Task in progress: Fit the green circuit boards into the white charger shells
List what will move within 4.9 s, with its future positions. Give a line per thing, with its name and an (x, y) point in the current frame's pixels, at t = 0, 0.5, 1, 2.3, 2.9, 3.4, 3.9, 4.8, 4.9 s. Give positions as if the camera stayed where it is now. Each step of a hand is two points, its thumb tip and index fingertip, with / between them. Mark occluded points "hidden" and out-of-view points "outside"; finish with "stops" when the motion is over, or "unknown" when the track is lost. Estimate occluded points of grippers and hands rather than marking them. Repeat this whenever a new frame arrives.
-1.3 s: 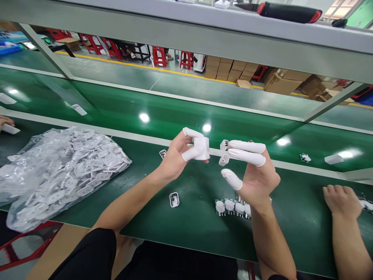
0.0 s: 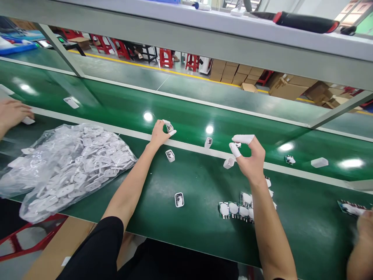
white charger shell: (169, 127) (115, 116) stops
white charger shell: (229, 163) (224, 156) (187, 126) (173, 122) (204, 151) (203, 154) (203, 154) (206, 154) (206, 154)
green circuit board: (238, 144) (238, 144) (238, 144) (186, 132) (225, 159) (219, 161) (220, 161) (216, 155) (215, 155)
left hand: (174, 132)/(170, 126) (202, 147)/(201, 138) (188, 125)/(190, 120) (179, 118)/(177, 117) (208, 164)/(217, 148) (209, 168)/(220, 149) (208, 167)/(218, 149) (209, 166)/(218, 150) (210, 167)/(220, 148)
right hand: (233, 144)/(233, 141) (218, 160)/(221, 154) (220, 142)/(227, 140) (187, 130)/(190, 127) (216, 170)/(230, 148) (211, 173)/(225, 153) (212, 172)/(226, 153) (207, 167)/(224, 144) (208, 166)/(224, 148)

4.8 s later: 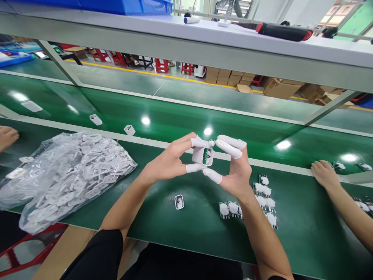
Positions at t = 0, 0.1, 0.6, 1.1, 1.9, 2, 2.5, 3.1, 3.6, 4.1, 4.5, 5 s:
white charger shell: (202, 156) (202, 156) (206, 156) (172, 127) (167, 130) (166, 130) (152, 159) (164, 161) (151, 157) stops
white charger shell: (176, 146) (176, 146) (176, 146) (176, 146) (176, 146) (176, 146) (176, 146) (176, 146) (176, 146) (176, 146) (176, 146) (158, 120)
green circuit board: (172, 139) (172, 139) (172, 139) (172, 139) (172, 139) (172, 139) (172, 139) (172, 139) (172, 139) (164, 133) (200, 167) (222, 156)
left hand: (205, 167)/(213, 151) (207, 167)/(215, 148) (210, 167)/(212, 147) (169, 120)/(170, 123) (169, 123)/(167, 129) (168, 123)/(164, 127) (161, 163)/(154, 156) (173, 164)/(169, 155) (156, 137)/(152, 133) (165, 138)/(166, 129) (196, 166)/(199, 149) (170, 125)/(164, 120)
right hand: (204, 167)/(217, 144) (205, 166)/(218, 149) (212, 164)/(210, 150) (237, 154)/(237, 140) (226, 153)/(223, 144) (225, 153)/(221, 145) (216, 156)/(212, 150) (216, 157)/(212, 152) (216, 155)/(212, 152) (211, 156)/(208, 149) (198, 163)/(195, 149) (221, 142)/(206, 149)

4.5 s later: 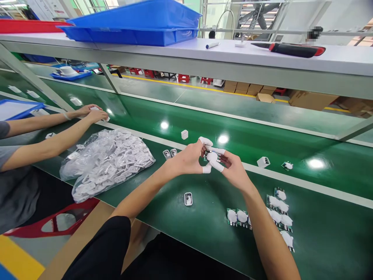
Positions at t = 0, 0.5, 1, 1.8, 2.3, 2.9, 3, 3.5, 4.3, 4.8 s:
white charger shell: (185, 135) (177, 123) (187, 125) (217, 155) (215, 153) (215, 155) (215, 155) (215, 155) (216, 156) (218, 156)
green circuit board: (209, 156) (228, 150) (252, 149) (250, 165) (228, 163) (223, 163) (223, 163) (222, 163) (221, 155) (221, 152)
left hand: (207, 166)/(211, 150) (186, 128)/(182, 123) (191, 130)/(188, 125) (225, 171)/(219, 154) (227, 169)/(221, 148) (227, 170)/(223, 150) stops
right hand: (209, 162)/(208, 150) (232, 145)/(218, 151) (250, 147)/(235, 145) (252, 174)/(259, 150) (222, 177)/(243, 158) (218, 176)/(234, 158) (219, 176)/(234, 157) (215, 182)/(233, 159) (217, 170)/(228, 150) (215, 163)/(220, 149)

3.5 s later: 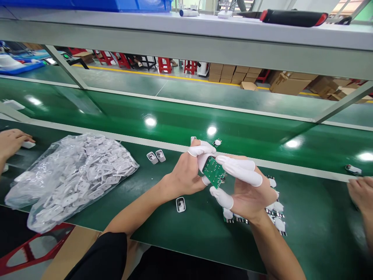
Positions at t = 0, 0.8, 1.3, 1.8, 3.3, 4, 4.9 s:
white charger shell: (205, 162) (207, 161) (210, 161) (207, 160) (224, 159) (207, 162) (161, 174)
green circuit board: (214, 172) (211, 164) (209, 160) hidden hidden (216, 160) (208, 159)
left hand: (220, 174)/(215, 154) (218, 172)/(214, 152) (220, 172)/(214, 154) (219, 166)/(211, 150) (215, 165)/(211, 146) (214, 172)/(218, 154) (200, 182)/(208, 152)
right hand: (207, 194)/(228, 167) (208, 175)/(220, 154) (206, 167)/(210, 151) (206, 174)/(205, 152) (223, 159)/(222, 143) (226, 164)/(221, 162) unknown

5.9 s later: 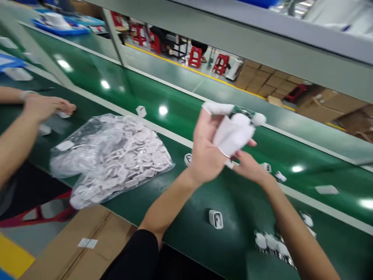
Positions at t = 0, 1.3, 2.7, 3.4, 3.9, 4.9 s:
white charger shell: (232, 135) (225, 177) stops
green circuit board: (280, 177) (248, 154) (295, 159) (275, 172) (273, 213) (261, 215)
white charger shell: (326, 189) (326, 189) (325, 193) (293, 183) (297, 195) (300, 199)
left hand: (265, 128)/(233, 115) (233, 177)/(225, 165) (350, 215)/(326, 193) (317, 209)/(301, 182) (312, 209)/(326, 191) (319, 215)/(347, 196)

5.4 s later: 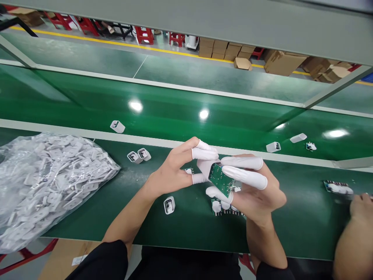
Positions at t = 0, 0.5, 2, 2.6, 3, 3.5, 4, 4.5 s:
white charger shell: (207, 169) (207, 169) (193, 144) (180, 130) (174, 127) (158, 128) (134, 130) (134, 130)
white charger shell: (298, 138) (298, 138) (298, 138) (298, 138) (298, 138) (298, 138) (206, 143) (79, 192)
left hand: (215, 180)/(224, 158) (214, 176)/(224, 160) (195, 127)/(196, 140) (189, 130)/(179, 129) (179, 130)/(175, 124) (167, 122)/(164, 120) (192, 160)/(192, 147) (166, 166)/(152, 144)
right hand: (211, 184)/(229, 169) (209, 182)/(224, 166) (210, 166)/(214, 148) (234, 150)/(240, 140) (252, 146)/(256, 139) (251, 132)/(254, 124) (213, 148)/(225, 123) (203, 196)/(211, 176)

